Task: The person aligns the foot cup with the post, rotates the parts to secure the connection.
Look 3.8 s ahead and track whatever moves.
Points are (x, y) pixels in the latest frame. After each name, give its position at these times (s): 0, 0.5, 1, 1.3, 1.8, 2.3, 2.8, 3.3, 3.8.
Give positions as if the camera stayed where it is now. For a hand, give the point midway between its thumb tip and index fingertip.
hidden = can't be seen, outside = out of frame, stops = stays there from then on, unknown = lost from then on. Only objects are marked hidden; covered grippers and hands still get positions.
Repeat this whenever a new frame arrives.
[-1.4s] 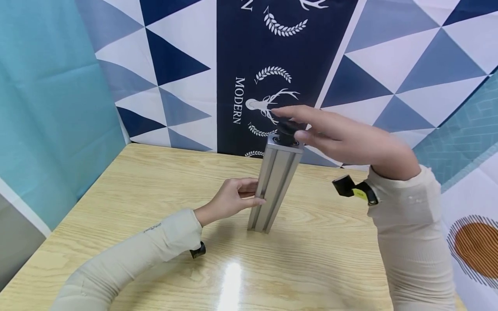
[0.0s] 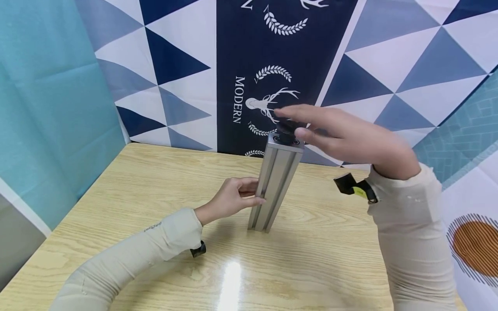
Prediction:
silver aluminum post: (272, 187) (272, 189) (273, 184) (281, 180) (285, 178) (267, 177) (251, 191) (250, 195) hidden
black foot cup: (286, 130) (288, 131) (294, 123) (309, 119) (331, 134) (325, 171) (306, 199) (303, 204) hidden
left hand: (273, 193) (273, 193) (274, 190) (279, 197) (272, 196) (245, 181) (240, 189) (241, 193) unknown
right hand: (292, 123) (291, 130) (297, 119) (311, 113) (337, 128) (332, 166) (314, 197) (311, 200) unknown

